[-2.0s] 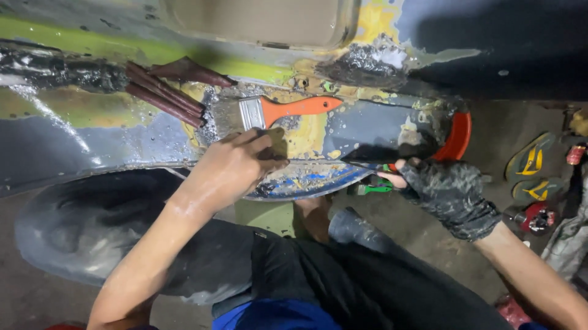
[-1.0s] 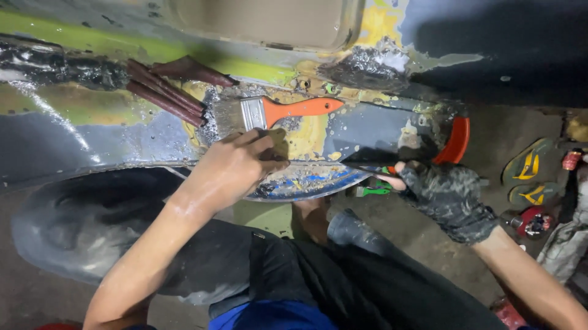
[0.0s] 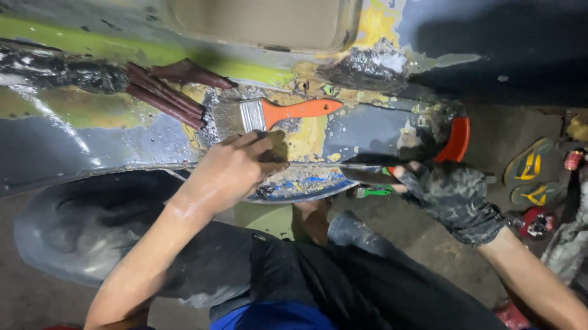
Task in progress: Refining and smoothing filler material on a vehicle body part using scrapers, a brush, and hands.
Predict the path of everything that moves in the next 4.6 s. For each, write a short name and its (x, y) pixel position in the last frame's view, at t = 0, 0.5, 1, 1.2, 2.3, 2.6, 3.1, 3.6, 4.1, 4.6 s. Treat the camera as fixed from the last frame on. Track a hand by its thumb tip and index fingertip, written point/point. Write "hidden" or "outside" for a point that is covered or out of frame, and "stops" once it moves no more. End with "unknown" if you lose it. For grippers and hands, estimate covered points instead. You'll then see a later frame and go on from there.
wide metal scraper: (384, 179) (379, 170) (389, 169) (385, 168) (361, 173) (366, 174) (332, 169) (333, 172) (349, 189) (349, 176)
left hand: (261, 173)/(279, 161) (260, 171)/(279, 162) (266, 170)/(273, 168) (266, 169)/(273, 169) (263, 173)/(279, 173) (265, 170)/(277, 171) (268, 171)/(284, 173) stops
right hand: (401, 179)/(401, 162) (396, 176)/(407, 167) (395, 182)/(394, 168) (391, 182)/(394, 165) (372, 185)/(378, 166) (368, 176)/(366, 164) (356, 187)/(340, 164) (357, 189)/(343, 167) (371, 197)/(368, 176) (375, 192)/(370, 172)

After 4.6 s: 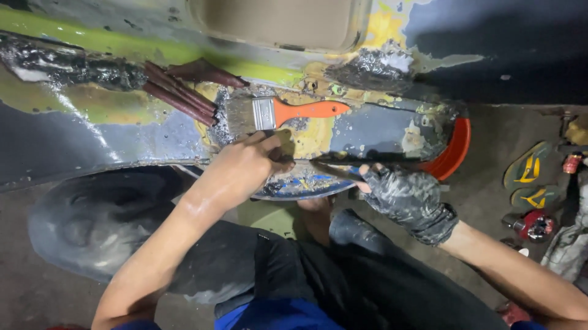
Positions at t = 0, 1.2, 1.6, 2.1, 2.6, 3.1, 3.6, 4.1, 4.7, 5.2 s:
orange-handled paintbrush: (283, 112) (283, 112) (283, 112) (282, 112) (197, 100) stops
wide metal scraper: (352, 176) (352, 180) (397, 114) outside (381, 4) outside (377, 108) (426, 3) outside (358, 96)
left hand: (272, 168)/(288, 168) (273, 173)/(286, 169) (290, 157)/(280, 132) (271, 137)/(273, 94) (186, 118)/(187, 68) (218, 65)/(202, 3) (282, 93)/(293, 48) (312, 126)/(317, 89) (326, 151)/(331, 102) (324, 149)/(331, 112)
right hand: (377, 192)/(372, 173) (359, 184)/(372, 160) (392, 150)/(401, 137) (428, 21)/(464, 11) (415, 33)/(407, 0) (350, 21)/outside (398, 130)/(412, 113) (435, 44)/(449, 8) (334, 3)/outside (386, 104)/(392, 88)

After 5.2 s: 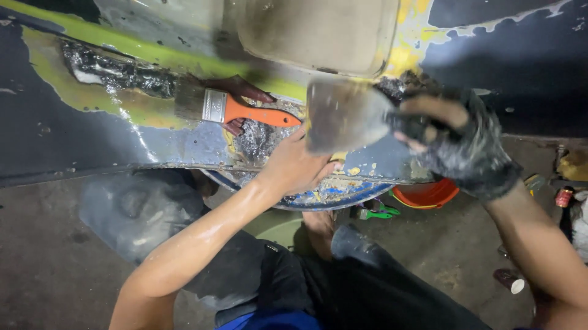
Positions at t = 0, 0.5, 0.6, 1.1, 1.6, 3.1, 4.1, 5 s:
wide metal scraper: (372, 117) (396, 95) (385, 54) (375, 30) (339, 24) (331, 36) (418, 110) (364, 31)
left hand: (336, 165)/(344, 132) (337, 154)/(344, 117) (336, 154)/(343, 118) (320, 162)/(345, 134) (315, 167)/(345, 135) (340, 168)/(350, 130) (350, 167)/(359, 126) (352, 179)/(367, 141)
right hand: (395, 126)/(402, 112) (415, 129)/(420, 86) (412, 96)/(417, 71) (395, 24)/(400, 10) (363, 12)/(390, 17) (353, 31)/(371, 32) (446, 115)/(470, 109) (389, 21)/(407, 11)

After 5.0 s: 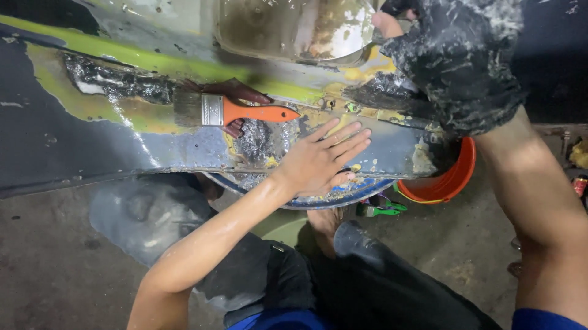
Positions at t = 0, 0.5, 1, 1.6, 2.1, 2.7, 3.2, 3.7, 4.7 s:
orange-handled paintbrush: (232, 111) (232, 111) (232, 111) (232, 111) (232, 111) (232, 111) (232, 111) (232, 111) (268, 120)
wide metal scraper: (358, 27) (308, 18) (347, 44) (396, 75) (369, 54) (335, 27) (388, 115) (345, 42) hidden
left hand: (353, 175)/(368, 137) (354, 175)/(371, 139) (354, 174)/(369, 136) (351, 162)/(360, 123) (350, 162)/(363, 125) (350, 170)/(364, 132) (339, 154)/(341, 140) (324, 121)/(325, 115) (284, 128)/(291, 112)
right hand: (382, 17)/(400, 7) (328, 3)/outside unknown

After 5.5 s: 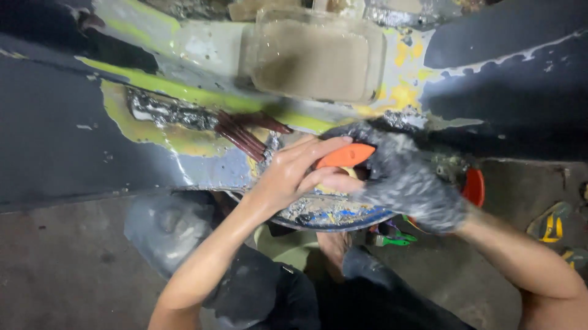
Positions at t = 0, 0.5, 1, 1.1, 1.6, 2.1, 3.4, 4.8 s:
orange-handled paintbrush: (320, 162) (379, 54) (446, 128) (450, 173) (381, 206) (375, 191) (382, 203) (402, 205)
left hand: (337, 172)/(343, 137) (264, 95)/(237, 65) (296, 115)/(250, 87) (318, 137)/(286, 112) (329, 177)/(340, 158) (319, 178)/(335, 170) (328, 189)/(330, 171) (328, 181)/(335, 149)
right hand: (339, 174)/(333, 143) (381, 58)/(381, 53) (524, 159)/(508, 129) (469, 179)/(492, 163) (400, 228)/(391, 205) (390, 212)/(381, 195) (398, 206)/(400, 201) (404, 208)/(407, 204)

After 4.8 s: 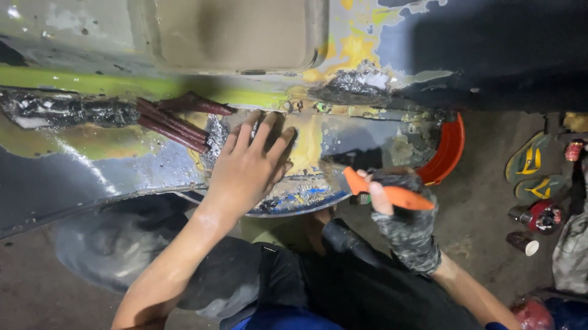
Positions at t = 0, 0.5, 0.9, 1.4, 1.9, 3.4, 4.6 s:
orange-handled paintbrush: (367, 186) (380, 187) (408, 163) (381, 159) (354, 180) (401, 164) (348, 126)
left hand: (287, 165)/(288, 127) (285, 163)/(285, 130) (224, 150)/(229, 126) (224, 156)/(232, 124) (242, 165)/(244, 125) (247, 167)/(248, 118) (250, 166)/(251, 120)
right hand: (374, 186)/(376, 181) (378, 192)/(388, 176) (408, 165)/(413, 160) (370, 170)/(379, 155) (342, 198)/(348, 176) (390, 161)/(398, 149) (346, 119)/(360, 119)

